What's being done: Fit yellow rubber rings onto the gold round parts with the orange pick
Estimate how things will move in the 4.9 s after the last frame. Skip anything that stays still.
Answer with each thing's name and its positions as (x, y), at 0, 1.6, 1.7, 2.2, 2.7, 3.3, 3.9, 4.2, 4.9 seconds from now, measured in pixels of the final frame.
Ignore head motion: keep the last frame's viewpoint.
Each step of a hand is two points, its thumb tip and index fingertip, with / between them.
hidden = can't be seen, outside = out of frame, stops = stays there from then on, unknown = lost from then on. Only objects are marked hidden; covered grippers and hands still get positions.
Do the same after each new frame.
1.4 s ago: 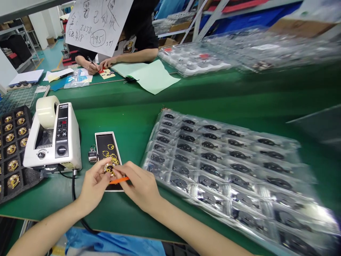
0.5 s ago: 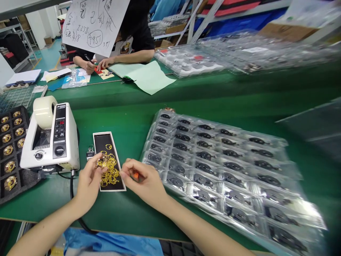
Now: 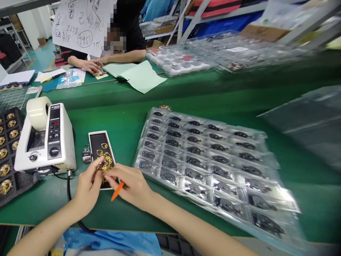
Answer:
orange pick: (118, 191) (140, 135) (122, 142) (123, 160) (122, 159) (118, 161) (112, 160) (112, 163) (114, 185)
gold round watch case: (104, 165) (89, 161) (92, 159) (105, 165) (107, 167) (108, 167) (105, 169) (106, 171) (105, 174)
left hand: (101, 170)/(105, 158) (87, 161)/(86, 152) (89, 161)/(87, 151) (106, 169)/(105, 154) (108, 172)/(108, 156) (108, 173)/(110, 159) (110, 167)/(106, 162) (111, 170)/(110, 168) (110, 169)/(104, 166)
right hand: (109, 175)/(106, 181) (151, 136)/(144, 137) (132, 143)/(125, 145) (110, 162)/(110, 168) (110, 164)/(112, 170) (110, 164)/(111, 170) (107, 166)/(110, 168) (109, 166)/(112, 173) (111, 169)/(103, 169)

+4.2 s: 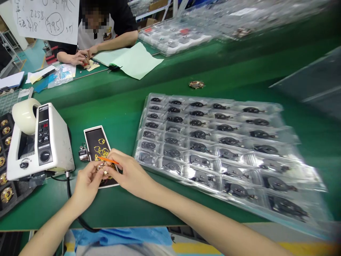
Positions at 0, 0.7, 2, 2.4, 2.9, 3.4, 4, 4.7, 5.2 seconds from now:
orange pick: (109, 161) (112, 184) (111, 188) (128, 184) (121, 190) (121, 186) (121, 175) (130, 161) (131, 164)
gold round watch case: (103, 170) (101, 174) (99, 175) (100, 176) (97, 178) (97, 178) (97, 172) (104, 163) (102, 165)
left hand: (108, 169)/(108, 167) (105, 169)/(100, 165) (102, 174)/(102, 168) (103, 169)/(97, 171) (107, 176)/(99, 175) (107, 177)/(99, 176) (103, 170)/(101, 177) (67, 185)/(74, 178) (28, 193)/(33, 200)
right hand: (106, 165)/(110, 172) (107, 168)/(99, 169) (107, 171)/(102, 171) (111, 165)/(111, 165) (104, 176)/(106, 182) (103, 174)/(115, 187) (102, 170)/(117, 187) (107, 164)/(117, 175) (107, 168)/(113, 177)

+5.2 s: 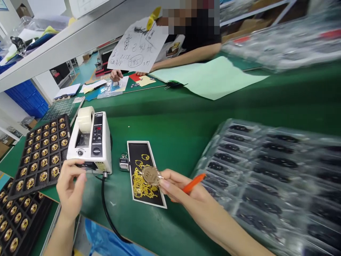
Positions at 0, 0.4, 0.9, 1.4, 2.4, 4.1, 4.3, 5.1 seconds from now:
orange pick: (192, 185) (176, 173) (173, 172) (172, 176) (172, 177) (163, 151) (217, 161) (186, 185)
gold round watch case: (151, 175) (153, 175) (155, 176) (157, 182) (151, 181) (173, 119) stops
left hand: (84, 169)/(86, 176) (104, 163)/(106, 173) (113, 169)/(112, 182) (149, 179)/(145, 191) (138, 173)/(133, 178) (54, 133)/(54, 137) unknown
right hand: (159, 178)/(161, 192) (162, 175)/(166, 187) (164, 177)/(164, 184) (164, 183)/(164, 192) (162, 181)/(163, 192) (170, 150)/(168, 157) (195, 149)/(187, 169) (164, 178)/(153, 177)

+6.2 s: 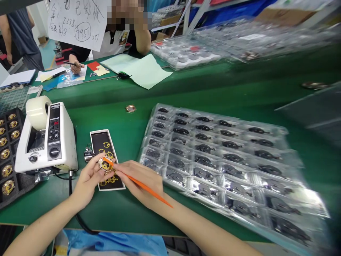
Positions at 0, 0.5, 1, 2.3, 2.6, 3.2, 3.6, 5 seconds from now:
orange pick: (139, 183) (145, 186) (153, 164) (140, 172) (127, 166) (177, 123) (155, 131) (123, 161)
gold round watch case: (106, 164) (103, 168) (104, 175) (93, 158) (94, 162) (99, 165) (97, 165) (107, 167)
left hand: (106, 168)/(106, 152) (108, 168)/(107, 158) (112, 175)/(107, 167) (96, 164)/(96, 150) (100, 165)/(97, 155) (106, 174)/(102, 160) (105, 173)/(101, 157) (110, 179)/(110, 158)
right hand: (119, 173)/(109, 167) (123, 172)/(112, 171) (139, 157)/(122, 162) (114, 175)/(124, 180) (115, 168)/(121, 175) (180, 131)/(187, 133) (153, 135)/(150, 141) (111, 165)/(112, 171)

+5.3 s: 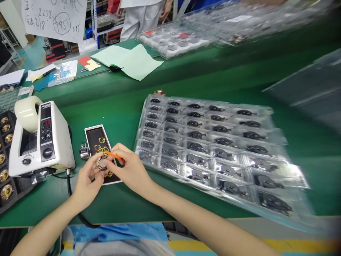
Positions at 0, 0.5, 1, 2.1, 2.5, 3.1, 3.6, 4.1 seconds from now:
orange pick: (116, 157) (110, 160) (110, 160) (108, 185) (111, 185) stops
gold round watch case: (102, 163) (101, 164) (101, 168) (97, 171) (98, 172) stops
left hand: (108, 173)/(105, 154) (107, 166)/(104, 156) (103, 165)/(103, 162) (106, 169)/(100, 164) (106, 170)/(100, 165) (104, 172)/(102, 166) stops
right hand: (106, 159)/(108, 166) (105, 161)/(109, 168) (105, 161)/(109, 168) (105, 167)/(102, 167) (105, 167)/(102, 167) (105, 169)/(102, 169) stops

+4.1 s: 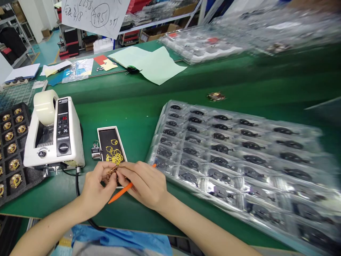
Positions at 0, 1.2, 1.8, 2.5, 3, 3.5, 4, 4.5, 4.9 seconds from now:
orange pick: (126, 189) (155, 191) (141, 200) (141, 179) (147, 167) (148, 163) (156, 162) (156, 159) (149, 160)
gold round watch case: (111, 175) (113, 176) (111, 180) (113, 173) (115, 167) (118, 162) (121, 160) (123, 159) (120, 170)
left hand: (116, 175)/(115, 168) (120, 172)/(109, 171) (119, 184)/(112, 183) (123, 176)/(116, 177) (114, 167)/(117, 174) (105, 176)/(109, 165) (49, 177)/(54, 181) (62, 163)/(64, 164) (102, 183)/(99, 199)
right hand: (121, 173)/(117, 172) (129, 167)/(129, 169) (121, 180)/(121, 188) (119, 170)/(131, 184) (121, 161)/(131, 181) (124, 162)/(130, 172) (130, 161)/(134, 171) (132, 159)/(130, 165) (129, 169)/(127, 174)

